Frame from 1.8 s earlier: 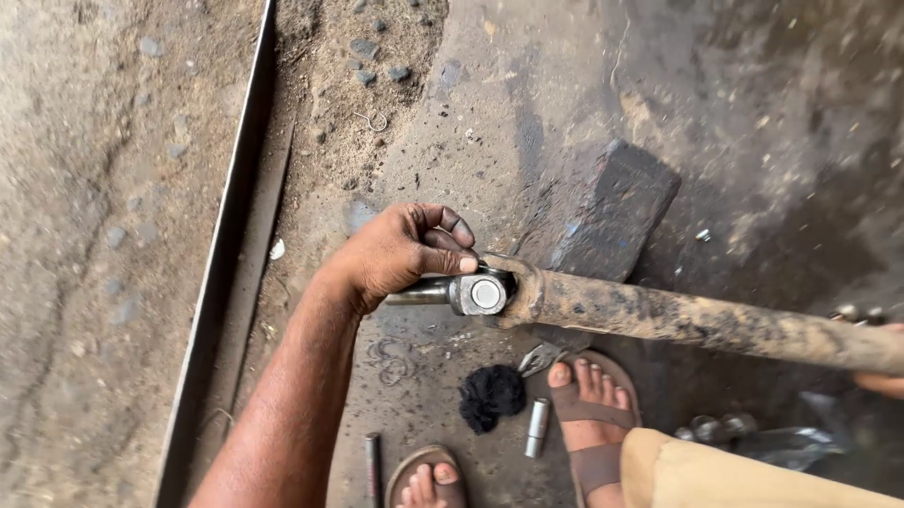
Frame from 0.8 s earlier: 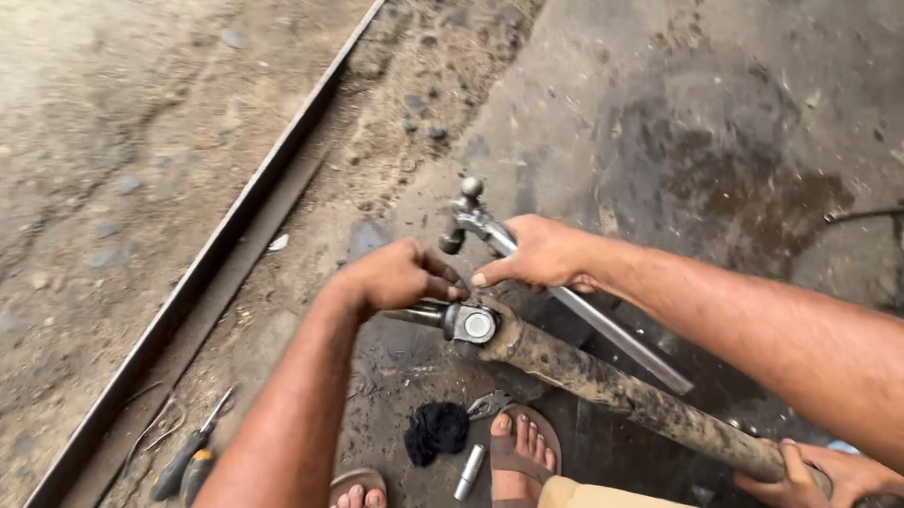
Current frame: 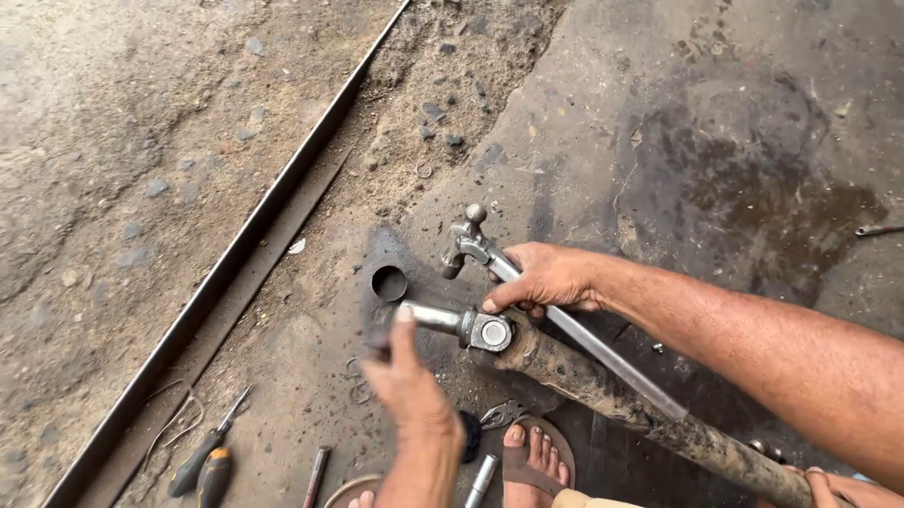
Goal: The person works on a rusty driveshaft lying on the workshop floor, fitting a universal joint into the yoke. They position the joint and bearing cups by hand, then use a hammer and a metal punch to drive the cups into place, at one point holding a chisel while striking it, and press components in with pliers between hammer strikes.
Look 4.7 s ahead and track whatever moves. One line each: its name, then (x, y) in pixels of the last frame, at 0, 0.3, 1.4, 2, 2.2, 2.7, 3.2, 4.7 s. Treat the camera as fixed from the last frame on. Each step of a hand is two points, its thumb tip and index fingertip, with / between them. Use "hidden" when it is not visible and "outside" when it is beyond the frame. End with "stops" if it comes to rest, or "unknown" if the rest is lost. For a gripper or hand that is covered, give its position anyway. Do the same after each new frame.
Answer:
rusty driveshaft with universal joint: (607, 394) (609, 396) (582, 392) (594, 398) (596, 400) (585, 396) (581, 387) (557, 371)
ball-peen hammer with steel handle: (544, 303) (546, 310) (519, 196) (529, 196) (524, 195) (528, 242) (547, 200) (486, 158)
left hand: (401, 308)/(391, 309) (470, 323)/(466, 307) (472, 339)/(459, 314) (479, 339)/(488, 309) (480, 338)/(490, 310) (481, 339)/(495, 312) (482, 341)/(493, 311) (482, 342)/(486, 313)
right hand: (488, 306)/(502, 289) (486, 309)/(499, 291) (517, 215)/(539, 215) (479, 247)/(497, 227) (472, 247)/(502, 230) (524, 233)/(527, 202) (518, 249)/(519, 223) (551, 241)/(571, 215)

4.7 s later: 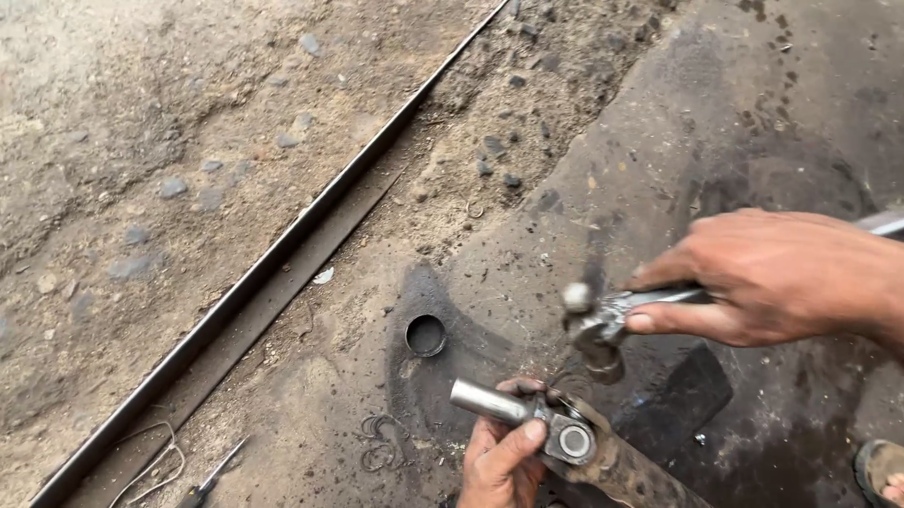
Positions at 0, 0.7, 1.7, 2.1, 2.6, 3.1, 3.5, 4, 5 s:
rusty driveshaft with universal joint: (614, 468) (626, 473) (638, 488) (640, 488) (640, 489) (643, 493) (643, 497) (635, 486) (646, 495)
ball-peen hammer with steel handle: (720, 279) (681, 254) (701, 267) (699, 265) (702, 245) (706, 269) (707, 278) (696, 244) (713, 258)
right hand: (644, 334)/(647, 302) (583, 334)/(601, 309) (582, 372)/(599, 325) (571, 361)/(610, 323) (572, 331)/(607, 315) (582, 361)/(616, 333) (586, 371)/(614, 341) (576, 361)/(612, 333) (583, 358)/(621, 333)

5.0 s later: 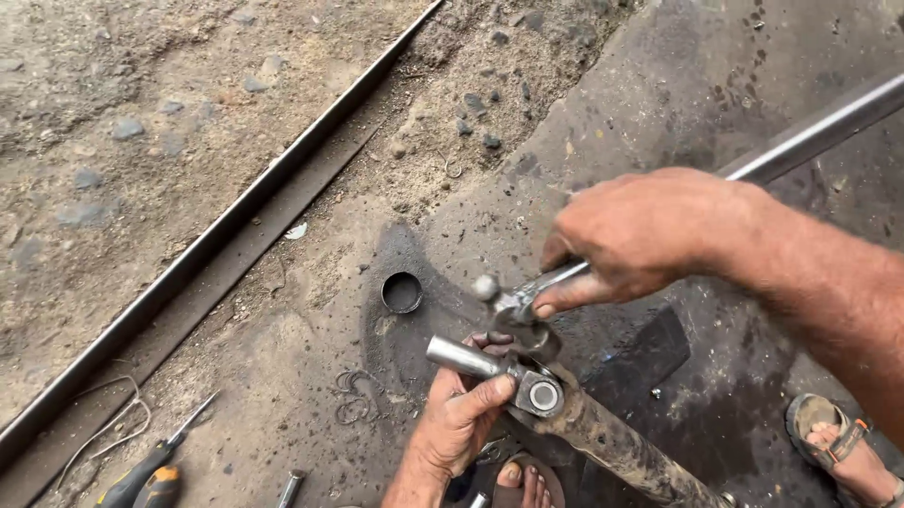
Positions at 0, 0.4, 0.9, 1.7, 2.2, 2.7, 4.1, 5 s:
rusty driveshaft with universal joint: (596, 430) (598, 434) (588, 428) (601, 408) (594, 414) (593, 421) (587, 428) (583, 426)
ball-peen hammer with steel handle: (678, 209) (678, 210) (655, 220) (562, 215) (508, 220) (513, 253) (508, 268) (506, 252)
left hand: (503, 375)/(498, 338) (507, 379)/(510, 339) (500, 377)/(498, 335) (543, 397)/(509, 335) (529, 400)/(501, 332) (531, 406)/(507, 334) (529, 408)/(505, 342) (526, 415)/(505, 339)
right hand: (550, 303)/(585, 282) (562, 317)/(576, 280) (565, 303)/(591, 283) (529, 264)/(520, 263) (479, 280)/(467, 279) (491, 314)/(483, 303) (491, 325)/(478, 310) (502, 312)/(489, 307)

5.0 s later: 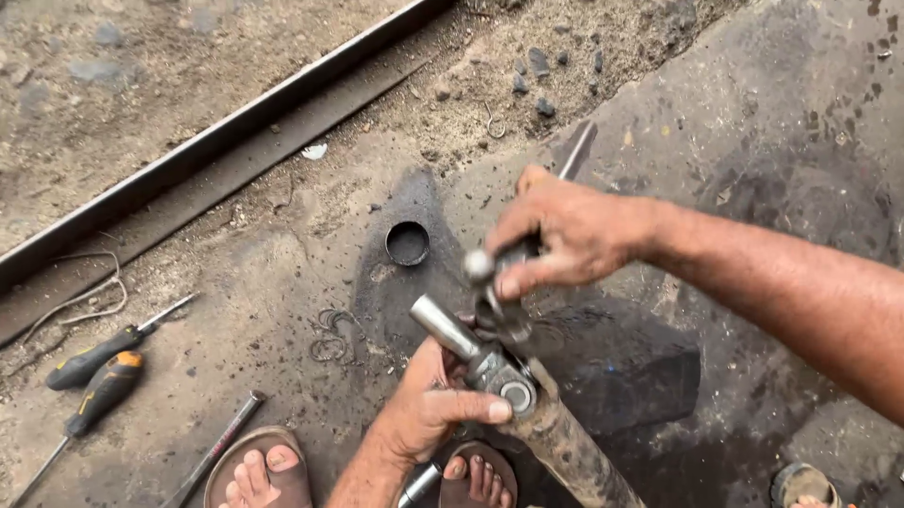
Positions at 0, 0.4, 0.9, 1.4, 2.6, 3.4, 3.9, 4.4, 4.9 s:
rusty driveshaft with universal joint: (557, 439) (559, 433) (562, 429) (565, 435) (576, 421) (567, 430) (557, 433) (554, 433) (552, 446)
ball-peen hammer with steel handle: (534, 233) (534, 212) (569, 221) (537, 243) (599, 208) (563, 231) (525, 246) (515, 237) (504, 263)
left hand: (500, 407)/(505, 323) (501, 403)/(498, 323) (507, 398)/(493, 317) (506, 400)/(494, 312) (519, 399)/(494, 315) (516, 401)/(497, 316) (493, 403)/(496, 323) (491, 404)/(490, 322) (489, 411)/(493, 318)
right hand: (509, 294)/(498, 286) (514, 275)/(496, 268) (540, 234)/(520, 232) (506, 303)/(488, 272) (558, 235)/(545, 219) (524, 270)/(521, 243) (481, 263)/(496, 271) (484, 243)/(487, 258) (476, 324)/(471, 290)

